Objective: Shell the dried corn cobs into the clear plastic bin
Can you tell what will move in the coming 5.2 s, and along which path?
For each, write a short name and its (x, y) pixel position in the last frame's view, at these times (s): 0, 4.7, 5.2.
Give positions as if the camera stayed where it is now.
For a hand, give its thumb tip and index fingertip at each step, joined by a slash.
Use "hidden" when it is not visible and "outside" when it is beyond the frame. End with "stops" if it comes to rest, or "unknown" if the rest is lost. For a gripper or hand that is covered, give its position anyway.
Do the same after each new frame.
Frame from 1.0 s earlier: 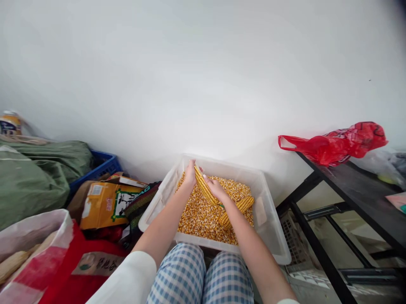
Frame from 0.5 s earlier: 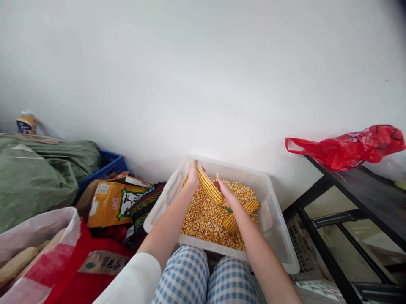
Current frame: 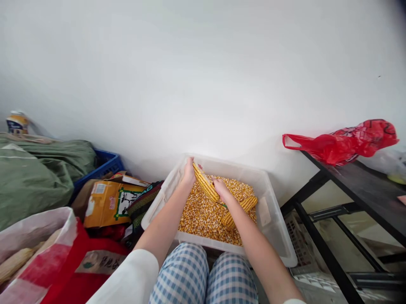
partly shelled yellow corn cob: (205, 182) (200, 175) (194, 173)

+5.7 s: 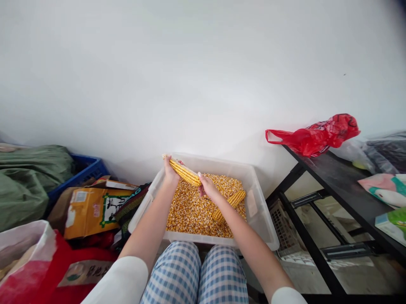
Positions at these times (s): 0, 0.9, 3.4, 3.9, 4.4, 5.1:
partly shelled yellow corn cob: (184, 172) (184, 172) hidden (187, 177) (187, 181) (185, 180)
right hand: (200, 174)/(195, 180) (202, 175)/(195, 180) (202, 183)/(197, 184) (200, 185)/(196, 186) (193, 197)/(188, 194) (194, 194)/(187, 191)

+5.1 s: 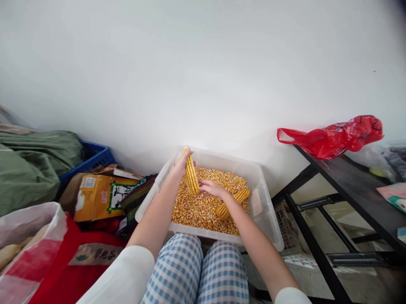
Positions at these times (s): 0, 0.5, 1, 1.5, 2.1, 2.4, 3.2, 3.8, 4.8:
partly shelled yellow corn cob: (191, 174) (192, 175) (191, 174) (193, 176) (196, 176) (197, 176) (195, 184) stops
green-handled shelling tool: (220, 198) (220, 198) (220, 198) (220, 198) (220, 198) (220, 198) (217, 203) (214, 206) (207, 180)
right hand: (200, 188)/(193, 184) (199, 191)/(192, 186) (200, 187)/(194, 184) (197, 192)/(195, 192) (212, 182)/(209, 184) (214, 203)/(215, 200) (217, 199)/(216, 197) (213, 204)/(217, 202) (206, 180)/(206, 184)

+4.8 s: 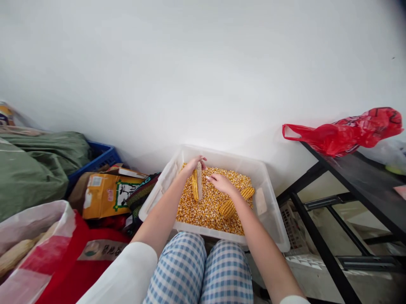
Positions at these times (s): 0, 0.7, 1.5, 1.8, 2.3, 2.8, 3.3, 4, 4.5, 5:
green-handled shelling tool: (208, 178) (202, 176) (201, 176) (201, 176) (200, 179) (202, 176) (199, 175) (199, 176) (198, 182) hidden
left hand: (203, 157)/(207, 160) (203, 158)/(208, 161) (203, 157)/(207, 161) (203, 157)/(207, 161) (202, 158)/(206, 161) (202, 158)/(207, 161) (202, 158)/(207, 160) (201, 158)/(208, 161) (198, 158)/(205, 162) (195, 158)/(200, 161)
right hand: (209, 178)/(209, 183) (205, 177)/(204, 182) (204, 177)/(204, 183) (205, 177)/(204, 181) (202, 183)/(204, 184) (203, 180)/(205, 184) (202, 178)/(205, 184) (202, 185)/(202, 185) (203, 190)/(202, 187) unknown

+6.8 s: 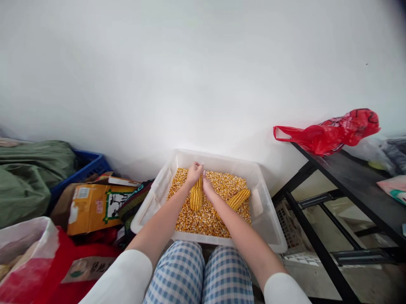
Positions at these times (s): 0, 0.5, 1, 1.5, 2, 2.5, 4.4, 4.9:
partly shelled yellow corn cob: (197, 191) (200, 188) (202, 185) (201, 184) (199, 183) (199, 182) (194, 178) (190, 176)
left hand: (204, 164)/(201, 167) (198, 158)/(196, 157) (195, 157)/(193, 156) (192, 155)/(191, 154) (190, 155)/(189, 154) (188, 154)/(187, 154) (176, 149)/(181, 153) (170, 149)/(174, 153)

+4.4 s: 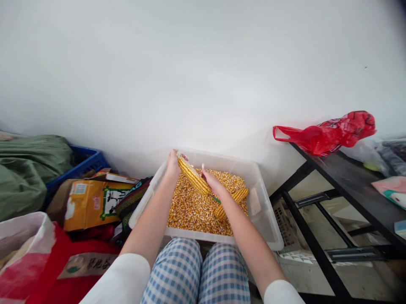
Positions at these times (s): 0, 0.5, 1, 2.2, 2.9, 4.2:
partly shelled yellow corn cob: (193, 176) (190, 174) (187, 171) (189, 170) (195, 177) (185, 168)
left hand: (176, 147)/(181, 151) (170, 146)/(173, 151) (167, 149)/(170, 151) (170, 145)/(173, 147) (185, 148)/(185, 146) (160, 149)/(162, 152)
right hand: (202, 168)/(194, 175) (201, 167)/(196, 175) (198, 169)/(195, 177) (208, 166)/(202, 172) (197, 170)/(193, 173) (204, 171)/(198, 168)

